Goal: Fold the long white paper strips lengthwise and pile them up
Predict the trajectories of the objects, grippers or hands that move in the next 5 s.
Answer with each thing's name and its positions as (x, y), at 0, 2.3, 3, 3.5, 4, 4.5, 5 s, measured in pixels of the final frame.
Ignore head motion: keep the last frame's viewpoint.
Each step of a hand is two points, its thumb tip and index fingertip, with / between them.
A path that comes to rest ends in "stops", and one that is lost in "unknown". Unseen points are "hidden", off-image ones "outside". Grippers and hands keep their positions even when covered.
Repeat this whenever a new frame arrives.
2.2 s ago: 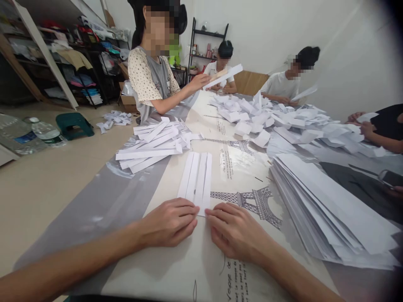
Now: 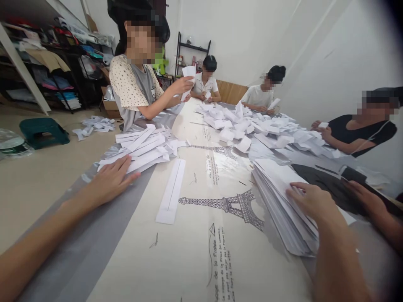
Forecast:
long white paper sheet: (293, 186) hidden (184, 205) (178, 202) (170, 198) (169, 192) (170, 185)
left hand: (134, 174)/(131, 159) (177, 190)/(183, 186) (185, 200)/(175, 188) (180, 194)/(178, 181) (175, 188)/(171, 179) (175, 187)/(176, 187) (167, 177)/(172, 179)

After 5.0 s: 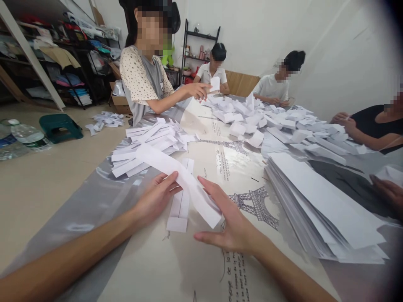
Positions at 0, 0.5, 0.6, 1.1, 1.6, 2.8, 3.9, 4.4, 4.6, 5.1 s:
long white paper sheet: (183, 179) (185, 179) (182, 174) (194, 201) (198, 206) (190, 202) (196, 201) stops
left hand: (178, 171)/(183, 173) (176, 172)/(178, 175) (174, 170)/(175, 173) (184, 176)/(186, 180) (173, 175)/(173, 171) (187, 210)/(185, 187) (186, 192)/(180, 197) (182, 191)/(186, 193) (187, 198)/(188, 192) (186, 197)/(189, 188)
right hand: (197, 237)/(200, 180) (228, 202)/(216, 184) (230, 201)/(218, 181) (203, 203)/(211, 215) (213, 208)/(214, 211) (201, 216)/(197, 211) (213, 197)/(217, 206) (213, 195)/(218, 205) (212, 200)/(212, 204) (214, 207)/(202, 199)

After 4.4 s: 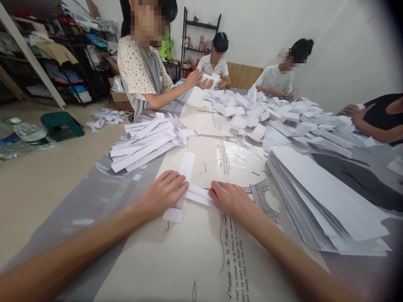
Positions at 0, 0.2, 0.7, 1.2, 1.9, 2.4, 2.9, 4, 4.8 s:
left hand: (181, 185)/(185, 187) (186, 192)/(187, 186) (185, 191)/(188, 183) (184, 191)/(185, 182) (187, 185)/(182, 180) (196, 191)/(181, 183) (196, 190)/(182, 181) (190, 183)/(182, 178) (183, 174)/(182, 171)
right hand: (213, 190)/(217, 199) (211, 194)/(211, 198) (213, 201)/(201, 193) (213, 202)/(202, 193) (212, 204)/(202, 195) (213, 208)/(206, 191) (223, 222)/(207, 215) (202, 206)/(194, 202) (204, 206)/(191, 200)

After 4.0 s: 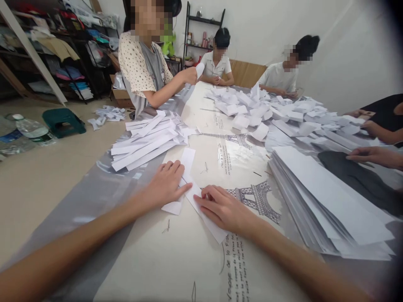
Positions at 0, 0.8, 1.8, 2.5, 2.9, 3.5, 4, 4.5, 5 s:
left hand: (191, 184)/(183, 178) (184, 174)/(183, 171) (183, 187)/(191, 188) (184, 193)/(189, 195) (185, 186)/(188, 192) (184, 185)/(183, 193) (187, 186)/(197, 179) (186, 191)/(193, 185) (187, 190)/(193, 185)
right hand: (203, 207)/(195, 202) (205, 207)/(192, 200) (210, 201)/(204, 197) (212, 205)/(208, 208) (214, 203)/(210, 202) (214, 203)/(211, 196) (213, 207)/(197, 202) (204, 243)/(199, 199) (211, 213)/(198, 207)

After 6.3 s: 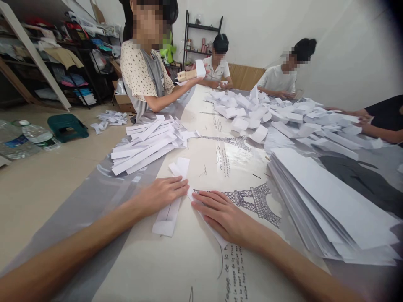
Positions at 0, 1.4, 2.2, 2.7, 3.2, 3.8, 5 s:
long white paper sheet: (192, 196) (191, 196) (193, 199) (199, 205) (197, 195) (195, 181) (192, 201)
left hand: (180, 191)/(189, 190) (186, 189)/(182, 174) (183, 189)/(179, 173) (195, 194)/(179, 176) (190, 196)/(192, 190) (177, 183)/(172, 188) (190, 195)/(193, 181)
right hand: (207, 216)/(191, 207) (207, 220)/(193, 209) (215, 244)/(204, 227) (225, 274)/(220, 249) (216, 203)/(217, 205) (236, 171)/(231, 176) (201, 226)/(192, 227)

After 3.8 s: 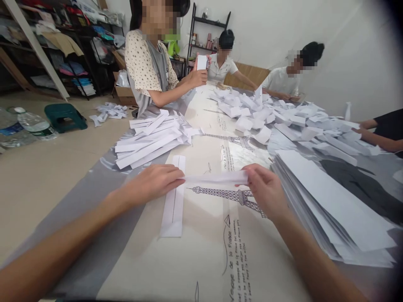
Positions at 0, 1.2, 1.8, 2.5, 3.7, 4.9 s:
long white paper sheet: (203, 178) (198, 198) (194, 202) (194, 201) (194, 199) (194, 197)
left hand: (185, 180)/(179, 184) (196, 192)/(199, 178) (198, 189)/(196, 175) (199, 183)/(196, 168) stops
right hand: (245, 170)/(239, 175) (208, 223)/(198, 224) (200, 240)/(192, 238) (200, 235)/(192, 237) (192, 238)/(189, 243) (188, 234)/(187, 235)

